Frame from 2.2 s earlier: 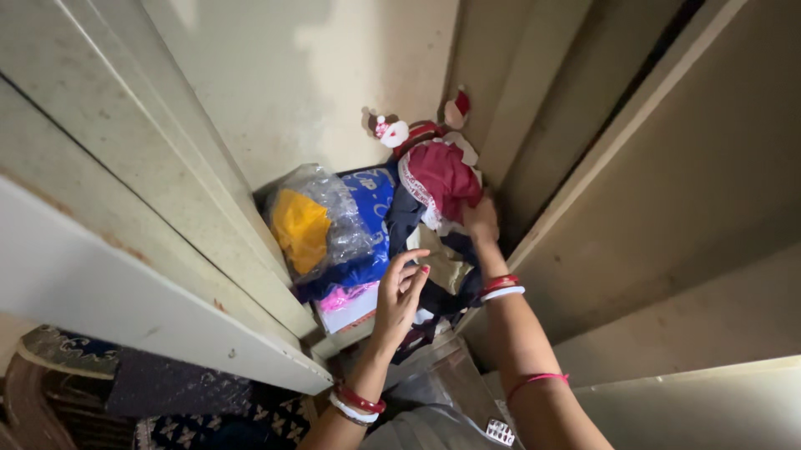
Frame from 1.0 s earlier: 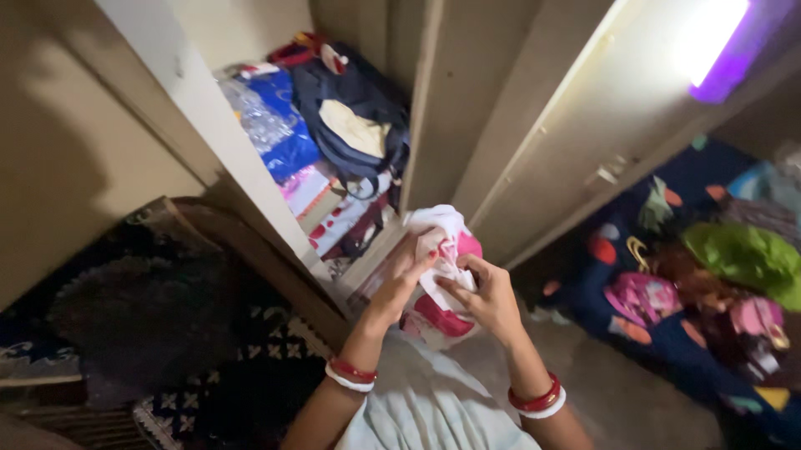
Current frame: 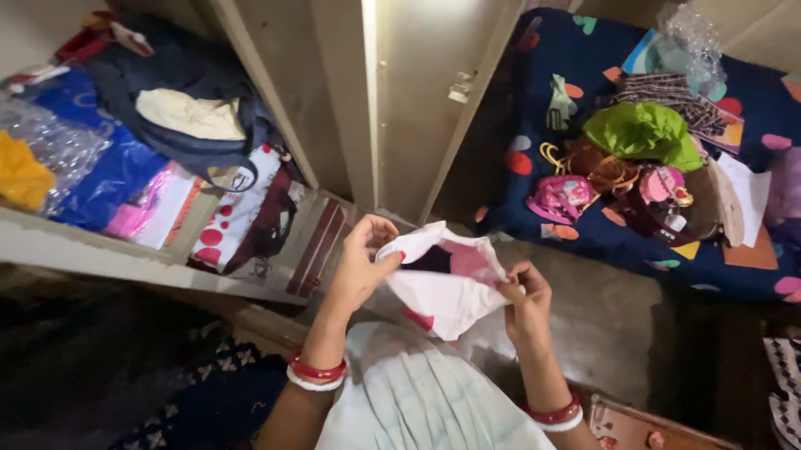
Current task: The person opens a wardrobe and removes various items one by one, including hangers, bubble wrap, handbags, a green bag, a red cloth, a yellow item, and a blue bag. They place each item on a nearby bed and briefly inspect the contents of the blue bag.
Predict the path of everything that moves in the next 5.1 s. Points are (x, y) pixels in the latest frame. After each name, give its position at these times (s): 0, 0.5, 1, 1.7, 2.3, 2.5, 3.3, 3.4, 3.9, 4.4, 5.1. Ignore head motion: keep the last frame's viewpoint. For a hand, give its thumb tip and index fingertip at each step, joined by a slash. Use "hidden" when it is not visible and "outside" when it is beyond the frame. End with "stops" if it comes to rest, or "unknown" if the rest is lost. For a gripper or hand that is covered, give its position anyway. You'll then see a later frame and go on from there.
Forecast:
red and white plastic bag: (444, 281) (504, 285) (537, 267) (518, 264) (531, 242) (521, 247) (588, 142) (578, 142) (581, 142) (557, 150) (557, 150)
left hand: (400, 255)/(394, 232) (457, 317)/(504, 277) (520, 293)/(564, 236) (530, 293)/(600, 261) (565, 279)/(606, 229) (595, 309)/(643, 281) (571, 218)/(575, 186) (568, 218)/(573, 187) (568, 208)/(575, 178) (454, 199)/(457, 176) (229, 253)/(220, 236)
right hand: (497, 285)/(510, 277) (552, 315)/(561, 286) (572, 306)/(581, 263) (500, 268)/(497, 257) (523, 311)/(584, 245) (502, 287)/(521, 257) (627, 162)/(646, 145) (626, 177)/(635, 164) (603, 176)/(619, 157) (479, 181)/(478, 165) (268, 232)/(243, 226)

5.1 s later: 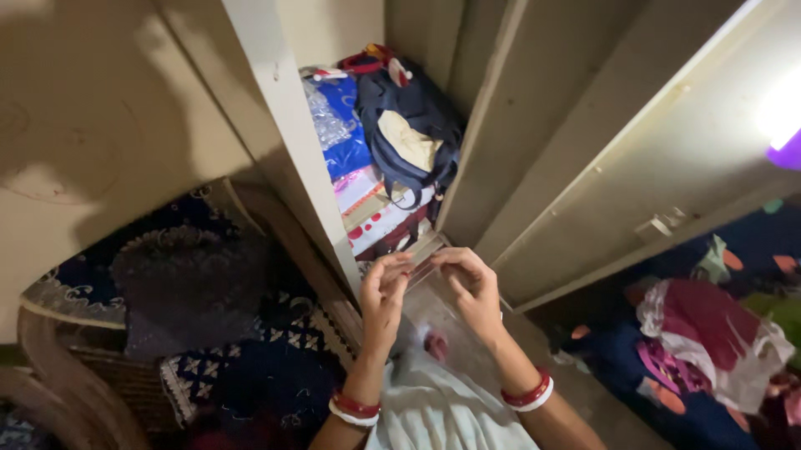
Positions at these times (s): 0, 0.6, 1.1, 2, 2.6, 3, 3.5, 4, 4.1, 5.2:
red Santa headband: (365, 63) (365, 63) (347, 39) (367, 89) (348, 144) (363, 174) (375, 189) hidden hidden (656, 350)
yellow item in clear plastic wrap: (325, 122) (325, 122) (325, 122) (325, 122) (325, 122) (265, 106) (378, 72) (465, 213) (472, 225) (687, 408)
left hand: (405, 274)/(407, 258) (400, 188)/(395, 166) (374, 135)/(363, 115) (349, 119)/(334, 113) (359, 160)/(365, 164) (368, 176)/(364, 172) (380, 189)/(382, 195) (446, 226)/(431, 200) (453, 235)/(440, 209) (656, 392)/(673, 388)
right hand: (448, 275)/(436, 261) (428, 163)/(427, 141) (369, 44)/(365, 17) (405, 73)/(389, 73) (380, 75)/(373, 71) (277, 108)/(303, 101) (415, 90)/(400, 79) (496, 225)/(497, 199) (501, 234)/(506, 209) (658, 431)/(674, 411)

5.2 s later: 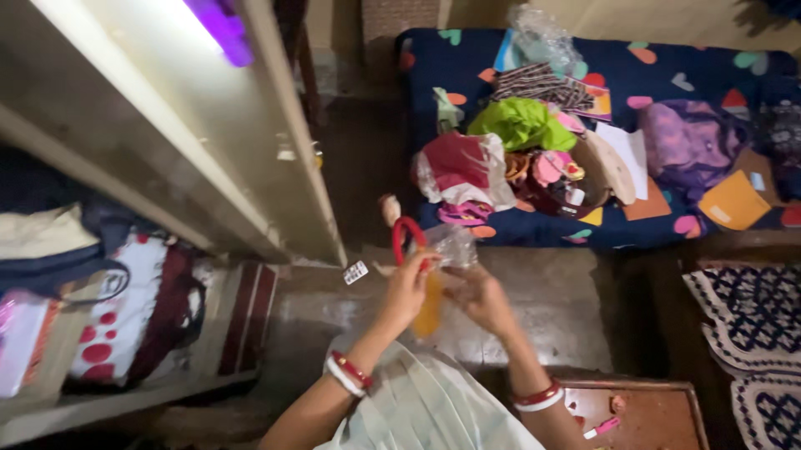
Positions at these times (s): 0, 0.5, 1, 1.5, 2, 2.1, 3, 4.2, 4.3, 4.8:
red Santa headband: (408, 238) (499, 223) (597, 204) (608, 175) stops
yellow item in clear plastic wrap: (441, 273) (510, 220) (571, 195) (563, 178) stops
blue fabric bag with cream lining: (56, 228) (56, 228) (56, 228) (56, 228) (56, 228) (56, 228) (56, 228) outside outside (119, 267)
left hand: (426, 271)/(434, 258) (519, 253)/(520, 228) (518, 232)/(518, 213) (502, 227)/(500, 209) (444, 212)/(447, 200) (401, 219)/(404, 211) (68, 384)/(100, 360) outside outside (107, 352)/(73, 339)
right hand: (448, 295)/(449, 270) (519, 242)/(519, 232) (599, 194)/(625, 194) (554, 210)/(550, 206) (476, 200)/(471, 189) (442, 204)/(436, 194) (143, 287)/(129, 287) outside outside (199, 199)/(182, 206)

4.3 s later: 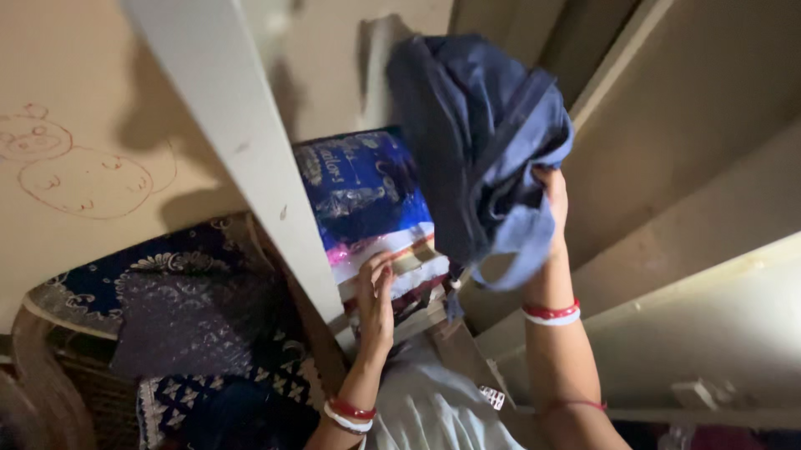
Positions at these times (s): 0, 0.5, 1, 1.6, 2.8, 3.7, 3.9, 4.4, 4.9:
blue fabric bag with cream lining: (482, 150) (491, 310) (526, 405) outside outside outside outside outside outside
left hand: (386, 269)/(388, 255) (442, 357)/(426, 320) (507, 438)/(487, 384) outside outside outside outside outside outside
right hand: (538, 161)/(519, 156) (585, 332)/(561, 319) outside/(505, 431) outside outside outside outside outside outside

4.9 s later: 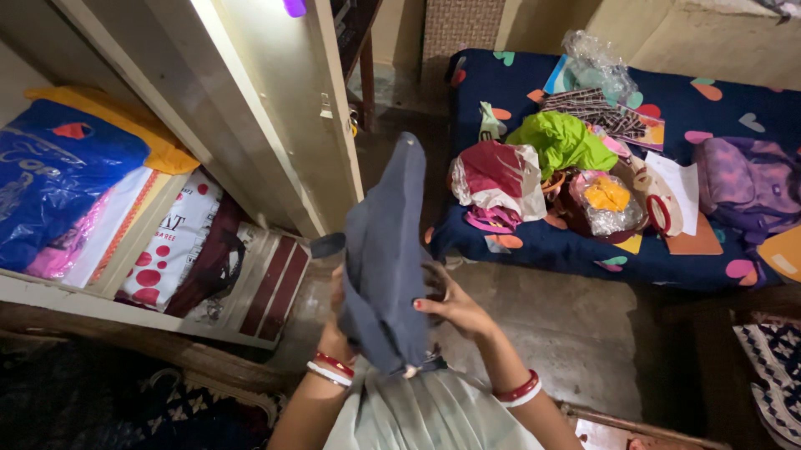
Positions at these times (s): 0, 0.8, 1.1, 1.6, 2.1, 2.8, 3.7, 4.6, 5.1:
blue fabric bag with cream lining: (386, 262) (403, 248) (404, 263) (383, 248) (393, 251) (421, 263) (428, 264) (421, 228) (412, 235)
left hand: (354, 258)/(381, 248) (327, 231)/(340, 225) (367, 235)/(379, 234) (369, 238)/(386, 235) (405, 258)/(395, 229) (392, 283)/(389, 256) (414, 266)/(392, 263) (436, 167)/(437, 152) (439, 180)/(444, 160)
right hand: (415, 302)/(417, 265) (491, 250)/(488, 252) (475, 253)/(472, 247) (426, 271)/(424, 246) (418, 276)/(423, 242) (513, 226)/(510, 208) (508, 201)/(498, 190) (449, 236)/(439, 218) (434, 216)/(438, 207)

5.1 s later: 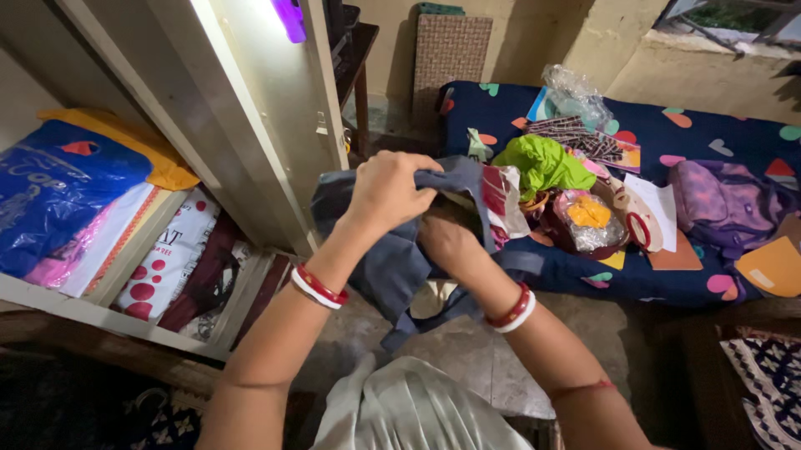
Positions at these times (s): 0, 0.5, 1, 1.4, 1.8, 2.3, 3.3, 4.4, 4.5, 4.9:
blue fabric bag with cream lining: (407, 244) (409, 283) (378, 300) (390, 319) stops
folded white paper: hidden (418, 243) (487, 236) (469, 242) (422, 253) (415, 249) (444, 257) (444, 264) (447, 261) (443, 257)
left hand: (431, 189)/(436, 170) (400, 212)/(417, 196) (404, 273)/(415, 255) (414, 287)/(423, 274) (432, 279)/(430, 265) (426, 265)/(427, 266) (411, 259)/(407, 263) (413, 256)/(412, 265) (409, 255)/(408, 265) (385, 249)/(386, 261)
right hand: (428, 226)/(432, 218) (449, 251)/(448, 250) (504, 238)/(491, 244) (476, 245)/(483, 246) (436, 278)/(442, 265) (447, 282)/(440, 276) (477, 250)/(464, 254) (474, 240)/(481, 248) (482, 236)/(487, 246) (499, 246)/(510, 201)

